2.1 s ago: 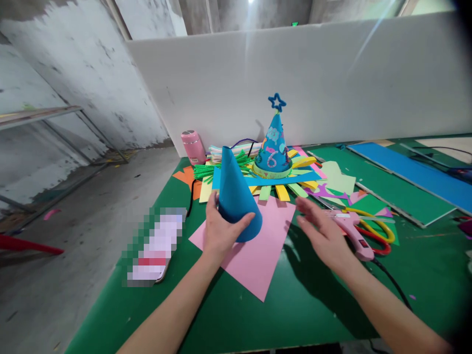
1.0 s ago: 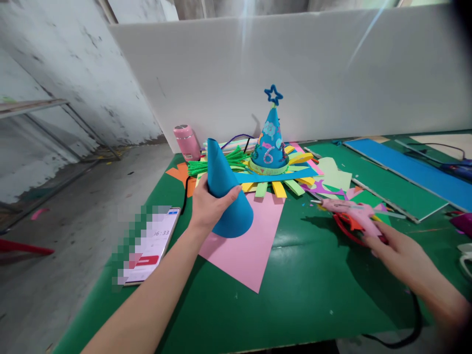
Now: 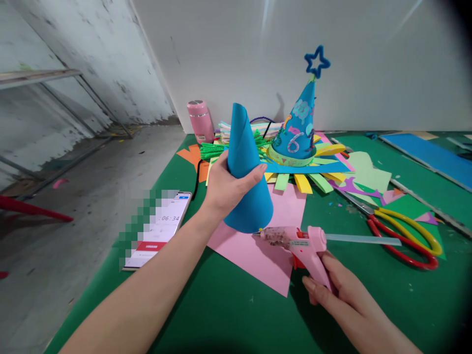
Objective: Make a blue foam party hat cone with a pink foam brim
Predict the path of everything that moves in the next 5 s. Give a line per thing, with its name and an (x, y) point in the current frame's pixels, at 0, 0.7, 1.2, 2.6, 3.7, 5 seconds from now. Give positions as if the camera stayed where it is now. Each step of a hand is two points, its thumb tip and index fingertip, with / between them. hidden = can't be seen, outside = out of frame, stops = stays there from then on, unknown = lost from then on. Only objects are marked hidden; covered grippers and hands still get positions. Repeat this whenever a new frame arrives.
pink hot glue gun: (301, 244) (279, 266) (259, 282) (254, 287) (260, 286) (274, 280)
right hand: (309, 278)/(304, 267) (303, 293)/(285, 258) (299, 293)/(263, 269) (282, 292)/(256, 274) (285, 296)/(263, 276) (300, 292)/(276, 268)

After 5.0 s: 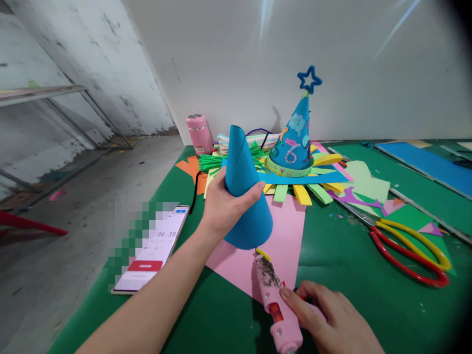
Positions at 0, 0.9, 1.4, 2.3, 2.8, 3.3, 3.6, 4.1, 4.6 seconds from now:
plain blue foam cone: (244, 190) (245, 191) (245, 192) (245, 199) (254, 197) (254, 196) stops
pink foam sheet: (257, 251) (257, 251) (257, 251) (252, 264) (259, 263) stops
pink hot glue gun: (277, 304) (286, 293) (292, 286) (319, 295) (302, 314) (281, 331) (281, 327) (289, 322) (284, 322)
left hand: (262, 187)/(249, 179) (263, 187)/(250, 180) (264, 189)/(250, 182) (261, 208)/(251, 173) (276, 204)/(258, 183) (274, 201)/(258, 184) stops
right hand: (305, 316)/(279, 289) (326, 312)/(291, 283) (322, 310)/(296, 277) (340, 320)/(317, 286) (337, 337)/(306, 299) (302, 342)/(284, 311) (307, 334)/(285, 307) (319, 335)/(293, 305) (315, 334)/(286, 304)

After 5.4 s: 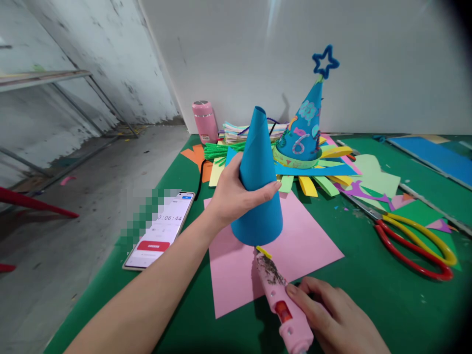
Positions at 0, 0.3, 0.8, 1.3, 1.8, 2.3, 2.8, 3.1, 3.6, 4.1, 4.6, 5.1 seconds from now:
pink hot glue gun: (282, 302) (284, 301) (287, 299) (294, 296) (291, 296) (288, 294) (282, 293) (286, 293) (295, 295) (302, 292) (306, 291) (309, 289)
right hand: (311, 314)/(284, 288) (316, 312)/(285, 286) (323, 314)/(292, 285) (325, 314)/(296, 284) (323, 313)/(295, 285) (323, 310)/(292, 283) (317, 311)/(287, 283) (319, 310)/(289, 282) (325, 316)/(298, 284) (330, 314)/(304, 282) (333, 315)/(309, 280) (334, 314)/(311, 277)

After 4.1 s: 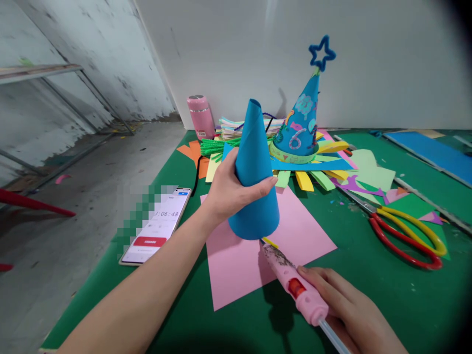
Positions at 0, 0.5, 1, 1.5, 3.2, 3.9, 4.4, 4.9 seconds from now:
pink hot glue gun: (296, 283) (299, 282) (303, 280) (305, 278) hidden (297, 268) (305, 260) (297, 261)
left hand: (276, 182)/(259, 164) (276, 181)/(260, 163) (276, 182)/(260, 164) (275, 182)/(261, 164) (271, 176)/(252, 160) stops
right hand: (323, 303)/(298, 274) (326, 305)/(302, 272) (326, 303)/(304, 269) (326, 302)/(306, 269) unknown

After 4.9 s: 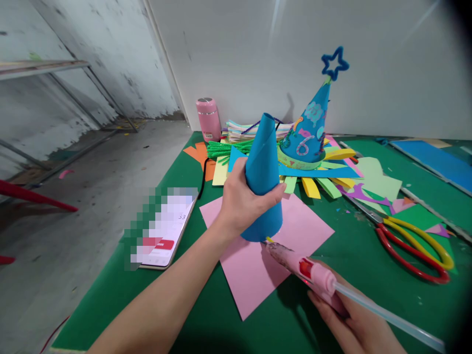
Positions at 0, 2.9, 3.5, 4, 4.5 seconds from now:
pink hot glue gun: (306, 269) (437, 142) (405, 187) (406, 186) (443, 193)
right hand: (315, 302)/(307, 268) (466, 154)/(456, 149) (421, 194)/(419, 190) (419, 197)/(427, 192) (448, 205)/(458, 206)

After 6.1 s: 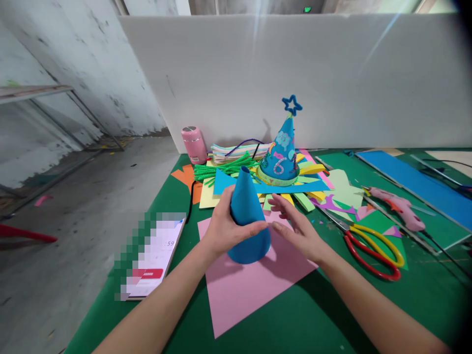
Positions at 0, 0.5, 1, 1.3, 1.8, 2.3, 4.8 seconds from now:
plain blue foam cone: (246, 216) (246, 218) (246, 219) (246, 219) (251, 226) (248, 238) (249, 222)
left hand: (261, 221)/(244, 189) (255, 245)/(233, 204) (255, 243)/(238, 207) (254, 242)/(238, 209) (246, 244)/(232, 205) (195, 229)/(205, 216) (258, 241)/(246, 208)
right hand: (275, 225)/(273, 196) (232, 228)/(249, 169) (232, 219)/(240, 182) (232, 219)/(240, 184) (237, 226)/(245, 190) (235, 227)/(248, 180) (234, 219)/(234, 196)

